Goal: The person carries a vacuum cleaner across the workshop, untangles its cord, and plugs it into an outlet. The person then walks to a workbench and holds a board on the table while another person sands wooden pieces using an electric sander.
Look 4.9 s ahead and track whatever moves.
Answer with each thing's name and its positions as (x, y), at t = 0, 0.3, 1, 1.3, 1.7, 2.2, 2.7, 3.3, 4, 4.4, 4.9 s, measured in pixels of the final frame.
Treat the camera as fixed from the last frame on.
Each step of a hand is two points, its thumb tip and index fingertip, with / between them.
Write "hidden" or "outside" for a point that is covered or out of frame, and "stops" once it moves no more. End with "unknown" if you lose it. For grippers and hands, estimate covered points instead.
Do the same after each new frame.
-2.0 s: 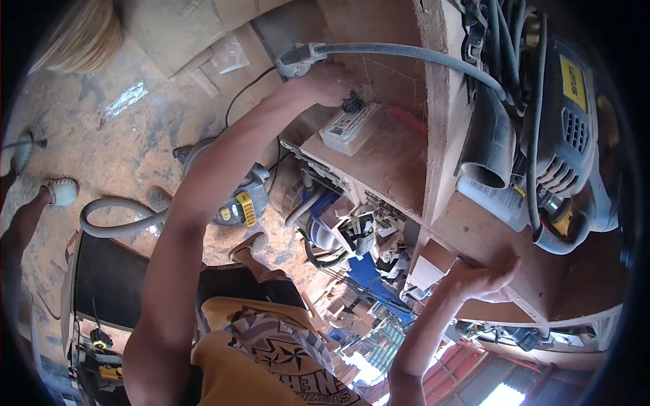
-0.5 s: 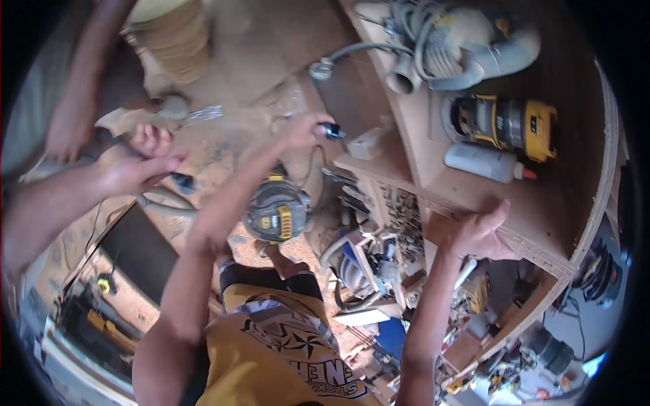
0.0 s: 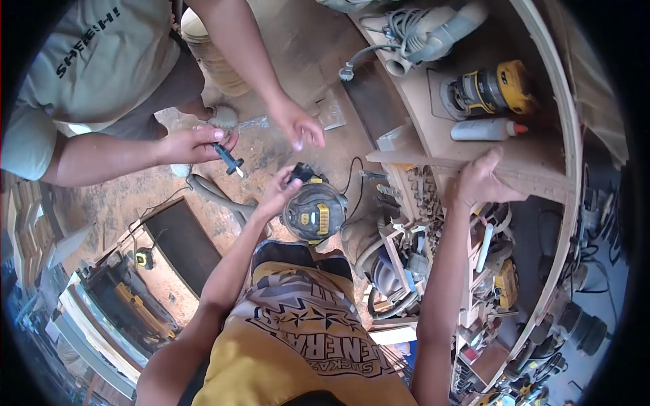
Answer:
black power plug with cord: (291, 179) (264, 202) (281, 200) (289, 199) (365, 126) (390, 121) (392, 119) (393, 118) hidden hidden hidden
small black plug adapter: (303, 172) (273, 190) (290, 33) (290, 33) hidden hidden hidden hidden hidden hidden hidden
left hand: (299, 182)/(300, 169) (267, 199)/(271, 193) (280, 213)/(282, 215) (303, 202)/(301, 185) (365, 131)/(364, 127) (384, 124)/(389, 121) (388, 122)/(392, 121) (391, 119)/(394, 118) (399, 120)/(401, 117) (393, 117)/(396, 114) (273, 231)/(269, 224)
right hand: (497, 147)/(531, 174) (498, 148)/(532, 174) (500, 148)/(532, 176) (498, 148)/(531, 177) (497, 146)/(524, 178) (499, 144)/(524, 168) (495, 140)/(522, 165) (494, 140)/(523, 163) (497, 142)/(522, 170) (498, 145)/(522, 173) (493, 154)/(521, 183)

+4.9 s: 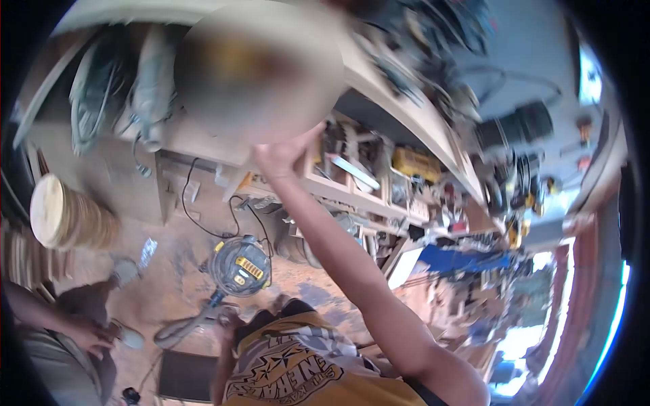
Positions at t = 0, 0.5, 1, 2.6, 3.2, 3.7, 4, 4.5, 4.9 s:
left hand: (226, 314)/(219, 312) (158, 357)/(163, 358) (305, 300)/(302, 299) (434, 291)/(430, 292) (453, 292)/(451, 291) (459, 297)/(458, 297) (467, 300)/(466, 302) (467, 312)/(466, 311) (472, 331)/(470, 330)
right hand: (267, 116)/(314, 106) (312, 311)/(305, 302) (366, 359)/(362, 360) (438, 333)/(436, 334) (471, 335)/(473, 339) (479, 333)/(480, 334) (489, 328)/(489, 329) (457, 342)/(454, 343) (458, 350)/(455, 350)

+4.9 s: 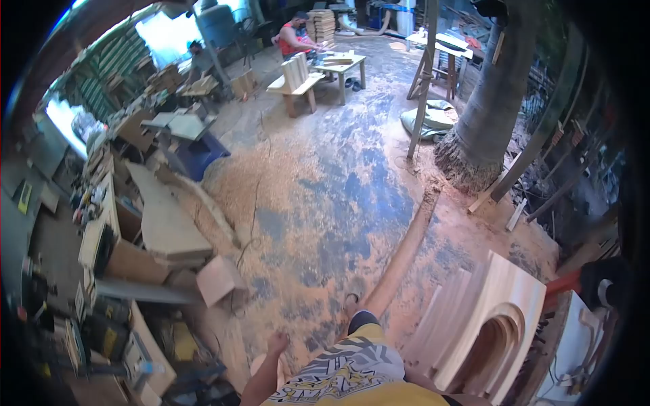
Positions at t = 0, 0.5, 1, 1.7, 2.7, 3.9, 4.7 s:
left hand: (287, 334)/(287, 337) (340, 229)/(341, 234) (380, 164)/(378, 166) (480, 181)/(478, 182) (566, 219)/(565, 219) (595, 244)/(594, 242) (608, 287)/(607, 287)
right hand: (396, 352)/(399, 353) (416, 191)/(416, 195) (446, 234)/(443, 237) (495, 230)/(491, 233) (547, 249)/(541, 251) (587, 263)/(584, 263) (589, 287)/(587, 285)

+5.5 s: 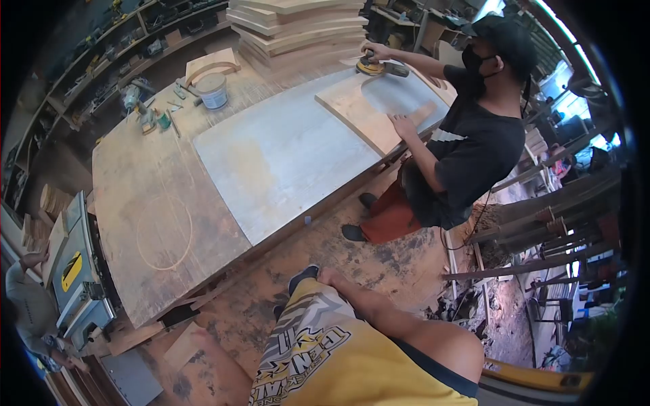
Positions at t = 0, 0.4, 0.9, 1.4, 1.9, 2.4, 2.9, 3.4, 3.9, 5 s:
left hand: (195, 323)/(196, 328) (169, 300)/(166, 307) (171, 295)/(165, 299) (172, 303)/(166, 302) (172, 303)/(166, 305) (171, 306)/(166, 305) (173, 297)/(164, 296) (153, 312)/(163, 314) (164, 294)/(160, 304) (164, 296)/(165, 302)
right hand: (317, 279)/(319, 278) (273, 212)/(273, 207) (265, 190)/(270, 177) (267, 191)/(273, 179) (267, 192)/(273, 180) (267, 192)/(273, 181) (265, 192)/(272, 181) (260, 194)/(264, 181) (263, 191)/(268, 181) (267, 192)/(275, 182)

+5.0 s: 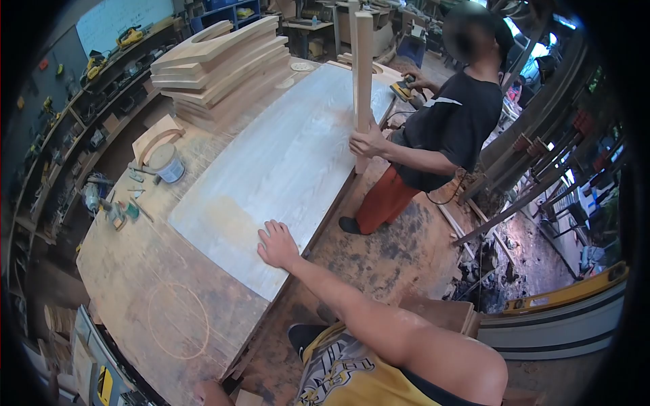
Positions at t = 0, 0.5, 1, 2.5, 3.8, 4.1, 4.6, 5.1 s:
left hand: (204, 380)/(207, 385) (212, 382)/(209, 388) (213, 386)/(209, 389) (218, 387)/(214, 389) unknown

